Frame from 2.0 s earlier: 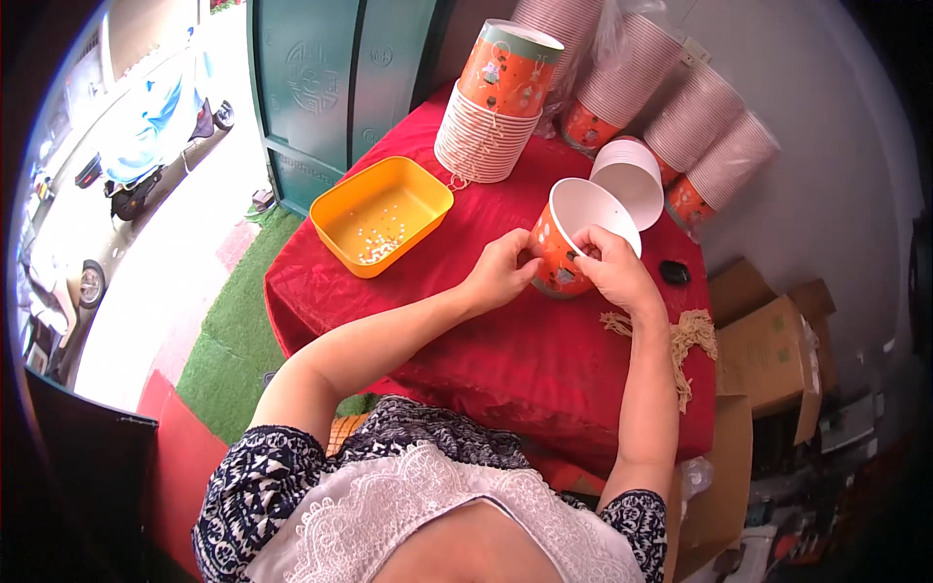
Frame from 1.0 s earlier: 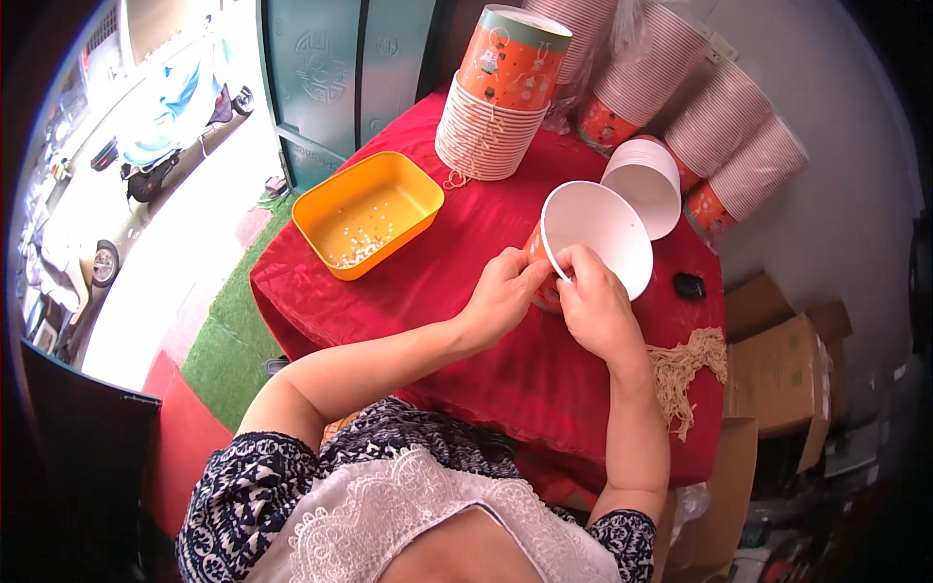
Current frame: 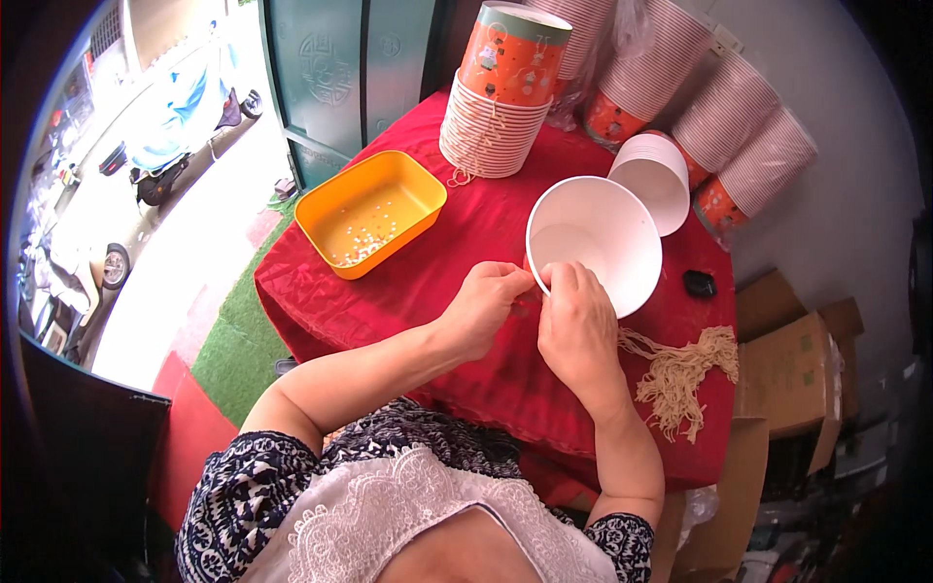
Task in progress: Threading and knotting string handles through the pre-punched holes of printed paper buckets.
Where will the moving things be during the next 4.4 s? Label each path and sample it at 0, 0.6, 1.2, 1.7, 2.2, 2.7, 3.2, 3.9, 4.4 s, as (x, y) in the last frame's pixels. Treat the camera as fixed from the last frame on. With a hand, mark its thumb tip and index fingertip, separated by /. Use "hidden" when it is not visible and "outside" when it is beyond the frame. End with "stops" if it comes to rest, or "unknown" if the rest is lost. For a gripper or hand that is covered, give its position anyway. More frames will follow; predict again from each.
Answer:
orange printed paper bucket: (590, 248) (583, 246) (577, 231) stops
bundle of beige strings: (682, 372) (682, 372) (682, 372) (682, 372) (682, 372) (725, 375) (694, 381) (670, 379) (678, 381)
left hand: (534, 273)/(543, 284) (529, 277)/(536, 287) (407, 193)/(407, 196) (354, 184)/(358, 181) (489, 295)/(496, 288) (584, 373)/(579, 364) (665, 362)/(675, 356) (601, 478)/(590, 463) (649, 357)/(640, 353)
right hand: (550, 290)/(548, 277) (544, 291)/(543, 281) (578, 260)/(583, 243) (682, 332)/(681, 325) (678, 372)/(679, 367) (639, 377)/(637, 375) (694, 332)/(707, 338) (694, 339)/(700, 335) (694, 339)/(700, 332)

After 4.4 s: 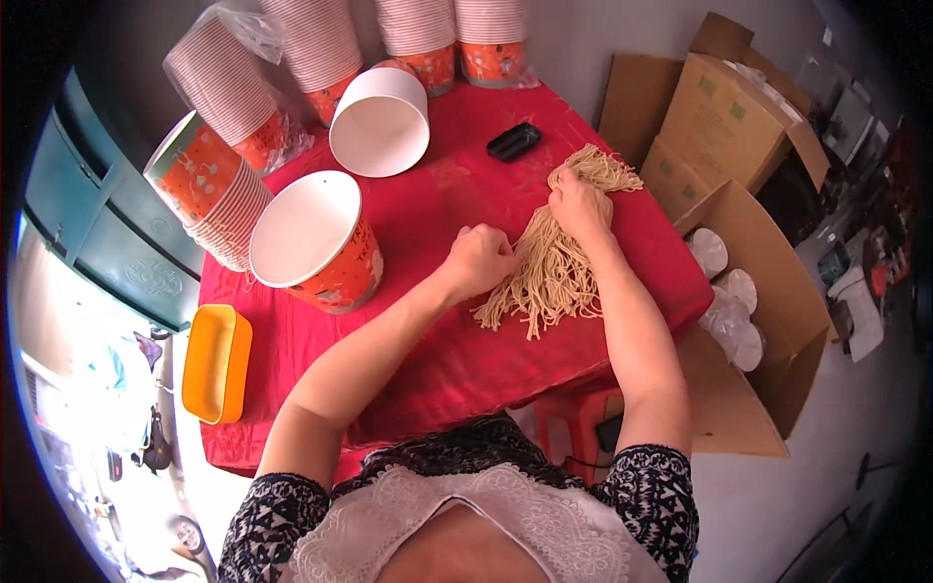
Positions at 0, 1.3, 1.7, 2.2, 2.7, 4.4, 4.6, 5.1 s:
orange printed paper bucket: (315, 240) (315, 240) (315, 240) (315, 240) (315, 240) (315, 240) (315, 240) (317, 285)
single beige string: hidden hidden (490, 267) (468, 290) (396, 313) (373, 319) (370, 319) (361, 315)
bundle of beige strings: (555, 252) (551, 251) (550, 253) (549, 247) (495, 259) stops
left hand: (512, 256)/(503, 258) (491, 262)/(488, 263) (462, 277)/(460, 276) (428, 325)/(426, 327) (354, 346)/(348, 348) (288, 320)/(283, 315) (290, 323)/(287, 319) (325, 308)/(340, 294)
right hand: (560, 190)/(564, 177) (558, 189)/(567, 182) (557, 191)/(567, 182) (556, 188)/(565, 178) (495, 193)/(503, 170) (383, 321)/(394, 335) (378, 320)/(390, 333) (368, 316)/(377, 325)

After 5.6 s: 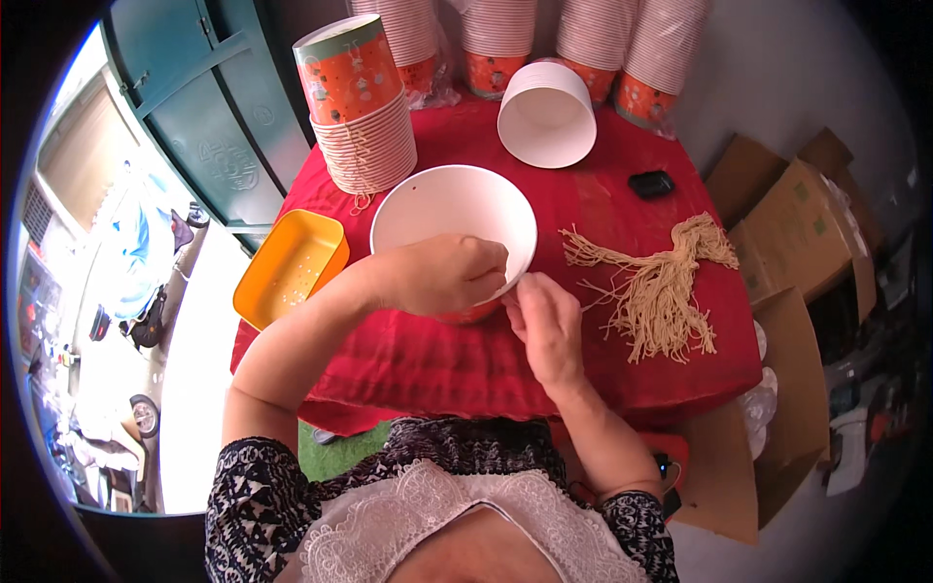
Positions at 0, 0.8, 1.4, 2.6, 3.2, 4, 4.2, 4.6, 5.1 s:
orange printed paper bucket: (455, 236) (480, 177) (525, 143) (496, 155) (462, 192) (445, 209) (447, 207) stops
single beige string: (507, 290) (528, 287) (538, 285) (535, 285) (503, 232) (492, 258) (492, 251) stops
left hand: (497, 283)/(485, 287) (417, 275)/(412, 266) (232, 369)/(242, 364) (174, 358)/(174, 346) (478, 235)/(481, 225) (486, 248)/(483, 248) stops
right hand: (522, 275)/(510, 305) (515, 219)/(518, 240) (545, 199)/(554, 219) (527, 207)/(539, 228) (509, 226)/(510, 243) (500, 266)/(506, 268) (504, 262)/(503, 263) (504, 244)/(506, 242) (498, 247)/(505, 245)

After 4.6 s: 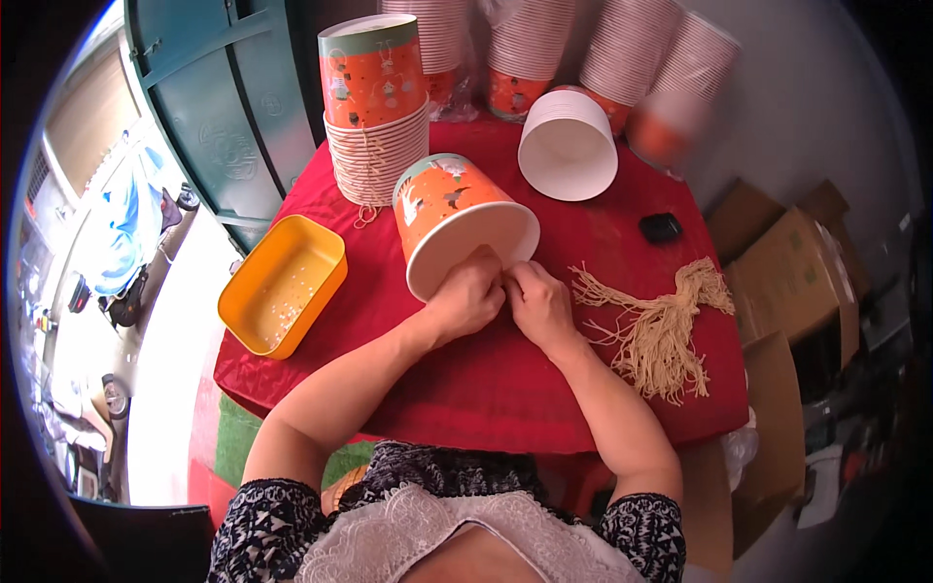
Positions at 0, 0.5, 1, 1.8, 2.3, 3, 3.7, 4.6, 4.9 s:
single beige string: (504, 273) (500, 275) (504, 284) (489, 353) stops
right hand: (513, 277)/(515, 275) (506, 279)/(513, 278) (508, 279)/(512, 282) (510, 282)/(504, 259) (505, 280)/(504, 276) (505, 283)/(507, 275) (499, 287)/(503, 287) (508, 273)/(505, 266) (508, 271)/(504, 262)

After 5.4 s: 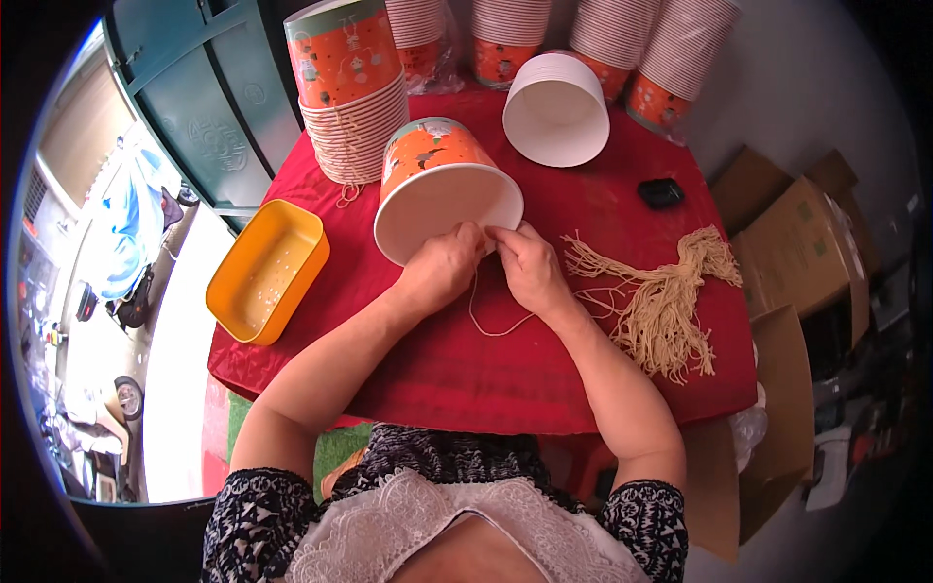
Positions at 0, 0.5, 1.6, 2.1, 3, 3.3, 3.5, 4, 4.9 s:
single beige string: (481, 331) (482, 330) (496, 319) (495, 321) (495, 322) (501, 319) stops
right hand: (505, 242)/(493, 228) (497, 251)/(497, 244) (500, 258)/(494, 246) (497, 253)/(493, 263) (500, 251)/(502, 247) (494, 246)/(499, 237) stops

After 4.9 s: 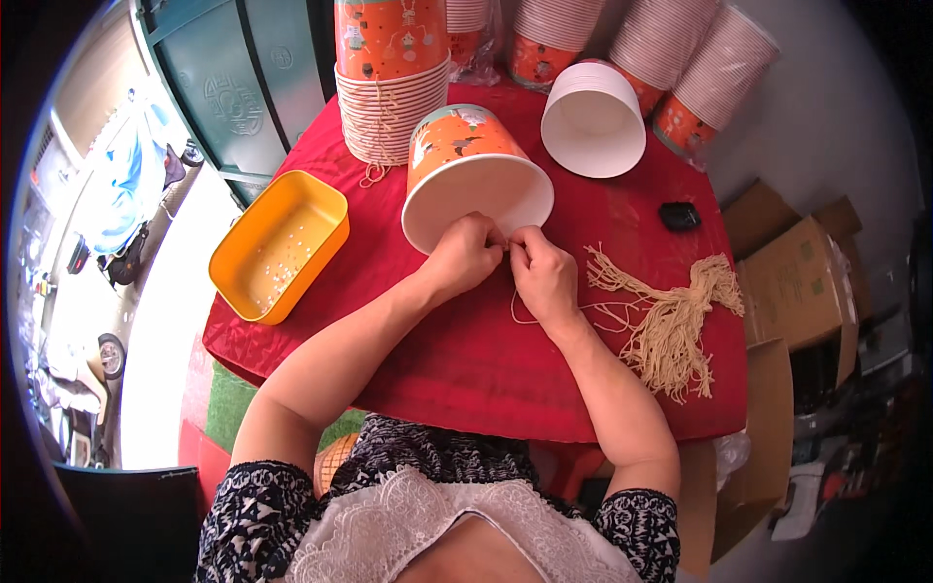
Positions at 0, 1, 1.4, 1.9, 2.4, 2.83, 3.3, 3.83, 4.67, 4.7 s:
orange printed paper bucket: (474, 178) (474, 177) (473, 176) (473, 176) (468, 175) (474, 172) (485, 178) (497, 193) (469, 263) (462, 253)
single beige string: (516, 318) (519, 318) (519, 317) (518, 318) (517, 317) (522, 313) (522, 305) (543, 300) (550, 290) (547, 288)
left hand: (496, 250)/(497, 246) (497, 247)/(497, 245) (495, 248)/(493, 248) (495, 246)/(498, 245) (489, 243)/(488, 247) (484, 231)/(481, 243) (493, 257)/(495, 251) (502, 418)/(506, 403) (460, 326)/(484, 179) (456, 318)/(475, 171)
right hand: (515, 243)/(519, 240) (513, 249)/(514, 245) (512, 247)/(511, 244) (512, 246)/(512, 245) (523, 252)/(525, 252) (531, 240)/(533, 245) (531, 222)/(536, 238) (579, 206)/(571, 206) (532, 203)/(531, 195) (536, 209)/(537, 199)

